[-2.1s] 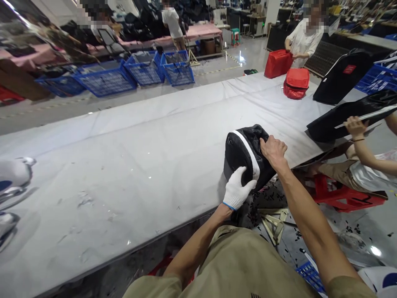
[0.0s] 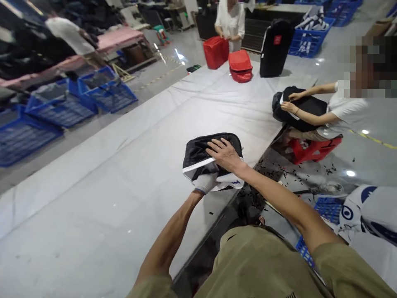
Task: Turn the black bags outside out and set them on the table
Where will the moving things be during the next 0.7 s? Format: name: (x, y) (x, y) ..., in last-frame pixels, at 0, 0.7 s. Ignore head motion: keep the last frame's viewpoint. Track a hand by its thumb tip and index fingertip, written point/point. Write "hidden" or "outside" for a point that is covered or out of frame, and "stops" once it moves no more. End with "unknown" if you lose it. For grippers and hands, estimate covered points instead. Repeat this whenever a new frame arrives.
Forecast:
black inside-out backpack with white trim: (212, 161) (303, 210)
left hand: (220, 184)/(218, 180) (284, 224)/(291, 227)
right hand: (214, 158)/(206, 152) (335, 216)/(329, 207)

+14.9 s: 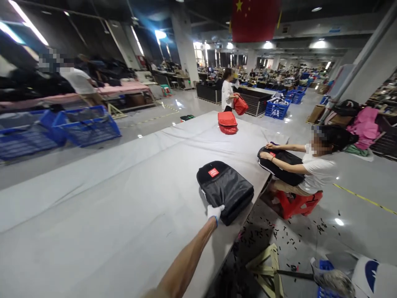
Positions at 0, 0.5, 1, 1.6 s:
black inside-out backpack with red label: (225, 190) (226, 266) (204, 237) (197, 248)
left hand: (226, 201)/(219, 202) outside outside (179, 272)/(178, 263)

